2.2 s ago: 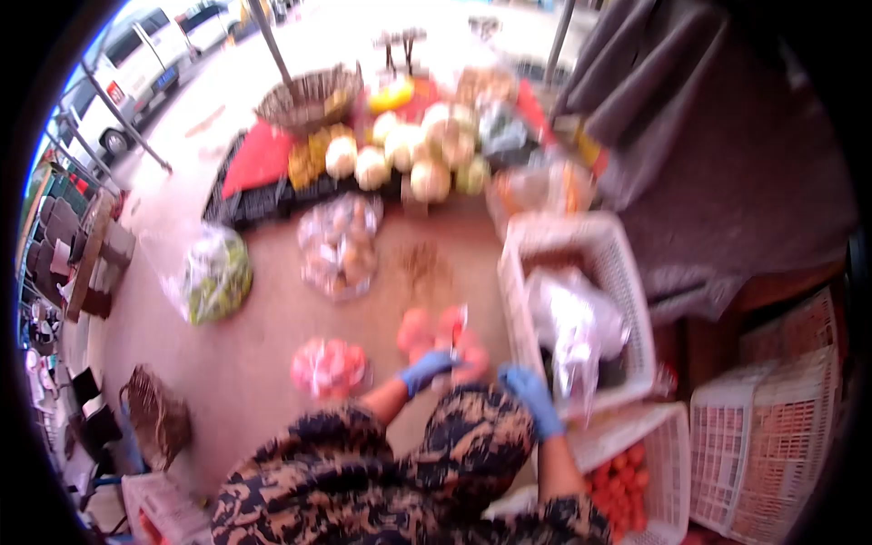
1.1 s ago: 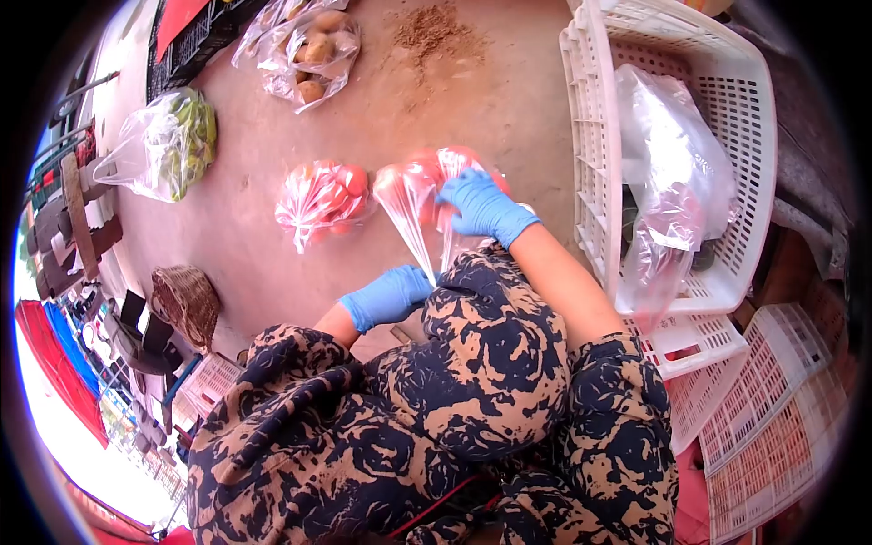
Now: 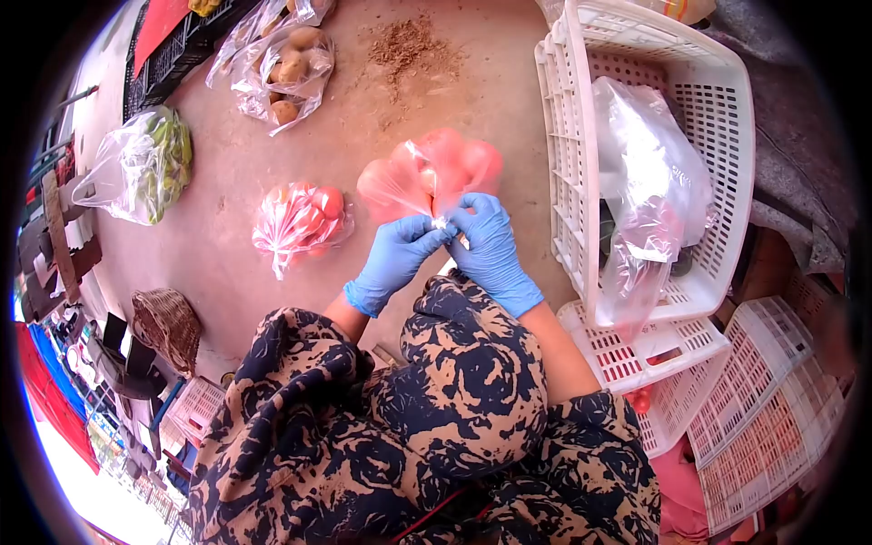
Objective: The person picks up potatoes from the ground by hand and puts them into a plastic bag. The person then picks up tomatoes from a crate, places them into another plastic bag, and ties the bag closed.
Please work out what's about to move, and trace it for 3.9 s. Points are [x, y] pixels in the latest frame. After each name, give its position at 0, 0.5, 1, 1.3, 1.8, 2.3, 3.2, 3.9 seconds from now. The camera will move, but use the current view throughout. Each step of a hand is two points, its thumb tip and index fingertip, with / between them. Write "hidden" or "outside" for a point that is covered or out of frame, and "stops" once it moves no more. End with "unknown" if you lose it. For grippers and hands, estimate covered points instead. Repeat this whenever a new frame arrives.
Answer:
clear bag of tomatoes: [429, 174] [422, 177] [431, 176] [430, 181] [433, 179] [393, 187] [273, 358] [284, 298]
left hand: [443, 234]/[447, 230] [434, 218]/[445, 220] [398, 206]/[403, 206] [400, 202]/[414, 185] [433, 211]/[431, 215] [439, 210]/[443, 183] [260, 356]/[270, 349] [250, 302]/[260, 298]
right hand: [445, 236]/[453, 220] [465, 225]/[452, 227] [487, 196]/[482, 203] [497, 195]/[490, 202] [463, 203]/[454, 208] [424, 240]/[430, 227] [534, 444]/[535, 430] [540, 448]/[539, 439]

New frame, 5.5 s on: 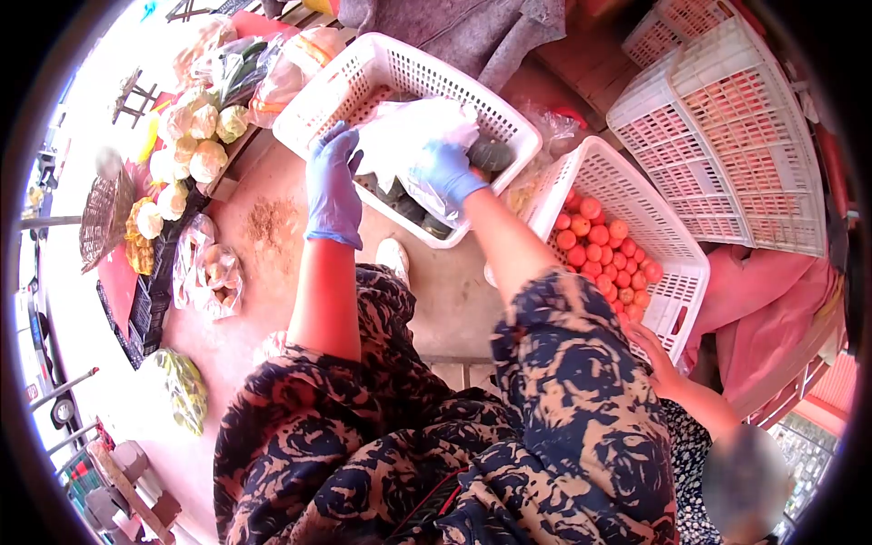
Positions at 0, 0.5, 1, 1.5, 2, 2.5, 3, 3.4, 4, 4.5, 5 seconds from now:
bundle of empty plastic bags: [409, 143] [481, 186] [480, 157] [521, 151] [509, 100] [503, 171] [476, 146] [411, 139] [596, 289] [612, 285] [571, 303]
clear plastic bag: hidden hidden [650, 425] [661, 502] stops
translucent white plastic bag: hidden hidden hidden hidden hidden hidden hidden [617, 434] hidden hidden [652, 419]
left hand: [347, 133]/[346, 123] [462, 127]/[490, 126] [471, 136]/[485, 125] [493, 159]/[507, 147] [532, 192]/[532, 159] [484, 155]/[500, 140] [477, 113]/[484, 100] [425, 146]/[451, 130] [624, 383]/[626, 363] [627, 387]/[629, 381] [594, 388]/[620, 373]
right hand: [420, 164]/[418, 152] [528, 309]/[519, 313] [703, 442]/[692, 451] [708, 419]/[704, 443] [545, 186]/[548, 176] [533, 198]/[515, 187] [523, 287]/[526, 282] [646, 422]/[654, 408] [623, 442]/[624, 431] [651, 445]/[650, 443] [655, 431]/[650, 414]

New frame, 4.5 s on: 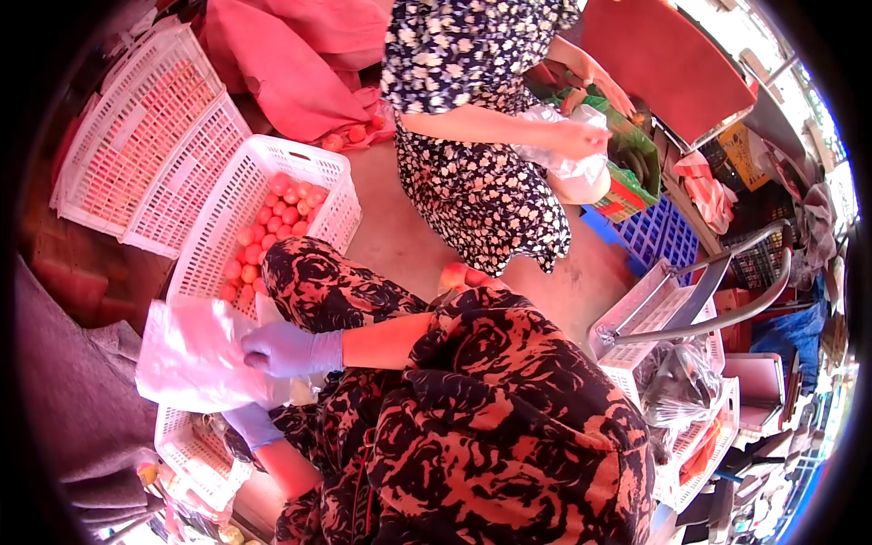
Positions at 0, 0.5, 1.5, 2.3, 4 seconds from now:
bundle of empty plastic bags: [202, 354] [211, 408] [222, 363] [251, 396] [163, 433]
translucent white plastic bag: hidden [236, 358] [487, 269] [582, 316] hidden
left hand: [223, 381]/[225, 372] [207, 428]/[204, 400] [184, 385]/[187, 375] [210, 395]/[212, 389] [136, 452]/[133, 437]
right hand: [252, 361]/[258, 355] [245, 352]/[235, 358] [532, 271]/[526, 266] [609, 300]/[613, 307] [208, 368]/[200, 367]

